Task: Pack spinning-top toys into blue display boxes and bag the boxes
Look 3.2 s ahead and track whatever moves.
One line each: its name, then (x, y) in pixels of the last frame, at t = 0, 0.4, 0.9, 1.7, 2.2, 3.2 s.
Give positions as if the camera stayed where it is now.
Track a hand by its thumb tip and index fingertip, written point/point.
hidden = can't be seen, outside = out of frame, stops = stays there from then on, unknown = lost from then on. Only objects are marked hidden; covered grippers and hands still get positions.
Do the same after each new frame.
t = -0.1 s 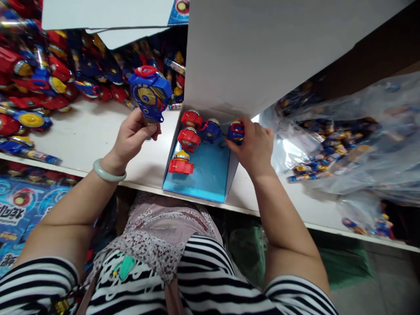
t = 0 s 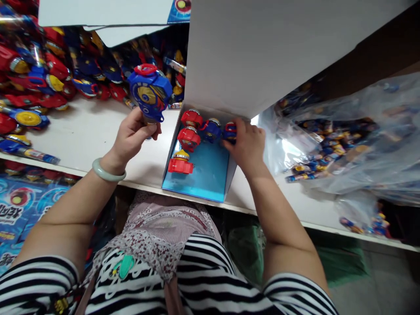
blue spinning-top toy: (150, 91) (233, 111) (220, 146) (214, 146) (210, 145) (210, 145)
red spinning-top toy: hidden hidden hidden (171, 105) (233, 174) (178, 187)
left hand: (157, 128)/(154, 122) (201, 146)/(201, 129) (174, 113)/(174, 102) (140, 137)/(155, 140) (142, 109)/(140, 98) (160, 155)/(168, 150)
right hand: (223, 138)/(232, 121) (219, 134)/(252, 80) (213, 154)/(217, 134) (174, 132)/(188, 81) (210, 180)/(231, 151) (165, 130)/(197, 66)

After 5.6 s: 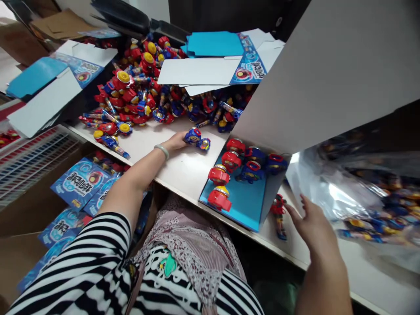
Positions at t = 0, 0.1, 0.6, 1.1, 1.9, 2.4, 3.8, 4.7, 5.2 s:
red spinning-top toy: (279, 210) (279, 210) (279, 210) (279, 210) (279, 210) hidden (298, 218) (266, 201) (266, 201)
blue spinning-top toy: (204, 144) (201, 137) (380, 193) (274, 183) (269, 180) stops
blue spinning-top toy: (193, 136) (185, 132) (227, 135) (225, 145) (254, 191) (256, 190) (243, 188) stops
blue spinning-top toy: hidden hidden hidden hidden hidden hidden (211, 146) (301, 223) (244, 209)
left hand: (193, 144)/(193, 137) (191, 143)/(188, 136) (244, 160)/(232, 152) (239, 168)/(226, 162) (184, 127)/(180, 124) (188, 122)/(182, 118) (220, 172)/(213, 163) (206, 181)/(207, 167) (158, 135)/(157, 131)
right hand: (287, 199)/(297, 189) (287, 194)/(295, 182) (339, 192)/(398, 166) (265, 190)/(267, 172) (248, 200)/(259, 183) (248, 199)/(264, 184) (288, 221)/(319, 212) (275, 236)/(313, 218) (236, 217)/(238, 199)

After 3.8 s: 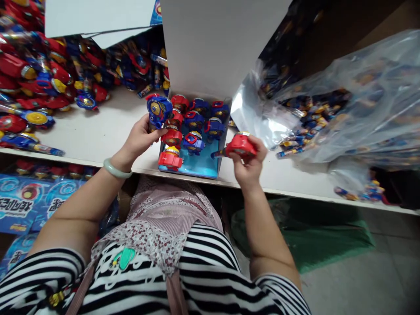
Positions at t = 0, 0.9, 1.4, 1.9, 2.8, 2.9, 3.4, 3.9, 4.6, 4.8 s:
blue display box: (195, 138) (195, 138) (195, 138) (195, 138) (195, 138) (195, 138) (195, 138) (199, 132) (199, 130) (200, 126)
red spinning-top toy: (240, 147) (215, 144) (215, 144) (215, 144) (215, 144) (215, 144) (215, 144) hidden hidden hidden
blue spinning-top toy: (159, 110) (245, 152) (208, 162) (214, 162) (195, 161) (195, 162) (192, 159) stops
red spinning-top toy: hidden hidden hidden hidden (233, 164) (230, 165) (215, 160) stops
left hand: (167, 130)/(158, 124) (145, 139)/(143, 126) (93, 114)/(87, 109) (104, 91)/(112, 89) (189, 166)/(198, 153) (192, 167)/(199, 155) (127, 43)/(139, 44) (167, 75)/(173, 67) (168, 132)/(168, 108) (167, 133)/(169, 114)
right hand: (234, 154)/(254, 136) (211, 163)/(234, 132) (193, 168)/(189, 150) unknown

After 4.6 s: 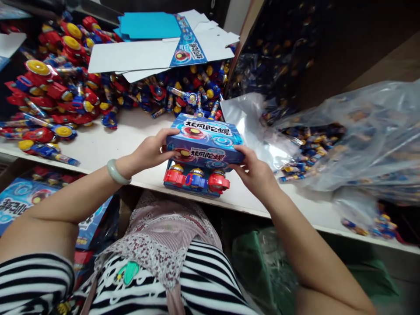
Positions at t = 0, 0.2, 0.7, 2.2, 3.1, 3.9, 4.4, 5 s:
blue display box: (203, 151) (204, 147) (203, 148) (204, 153) (205, 147) (142, 136) (174, 143) (199, 157)
left hand: (176, 153)/(178, 133) (175, 153)/(178, 137) (174, 150)/(179, 136) (169, 159)/(176, 151) (183, 105)/(189, 112) (95, 139)/(110, 138) (138, 144)/(135, 137) (153, 155)/(156, 149)
right hand: (232, 165)/(232, 146) (235, 166)/(231, 149) (233, 169)/(231, 153) (226, 185)/(230, 167) (215, 198)/(219, 191) (192, 142)/(189, 137) (216, 164)/(214, 160) (224, 153)/(217, 156)

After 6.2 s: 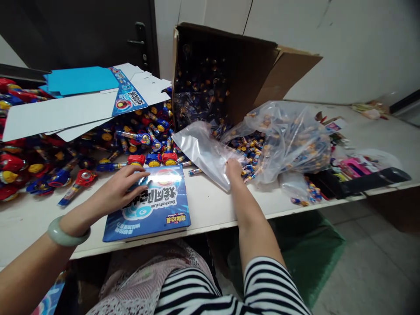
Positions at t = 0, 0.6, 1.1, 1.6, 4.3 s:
clear plastic bag: (205, 153) (201, 151) (205, 179) (171, 212) (152, 151)
left hand: (146, 186)/(150, 175) (197, 65)/(218, 34) (166, 149)/(166, 154) (133, 111)/(136, 117) unknown
right hand: (226, 161)/(225, 162) (190, 109)/(200, 111) (240, 116)/(241, 113) (192, 160)/(181, 165) (183, 170)/(183, 165)

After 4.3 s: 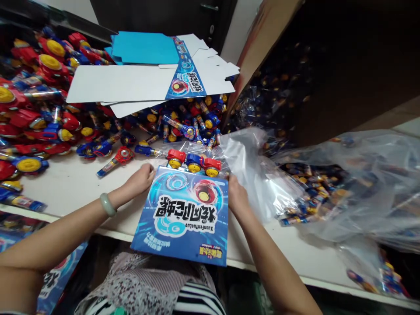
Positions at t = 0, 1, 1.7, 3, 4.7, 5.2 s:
clear plastic bag: (194, 153) (193, 148) (187, 183) (180, 227) (173, 279) (133, 292)
right hand: (219, 184)/(220, 176) (229, 163)/(224, 162) (229, 227)/(224, 225) (218, 260)/(212, 257) outside outside/(110, 309)

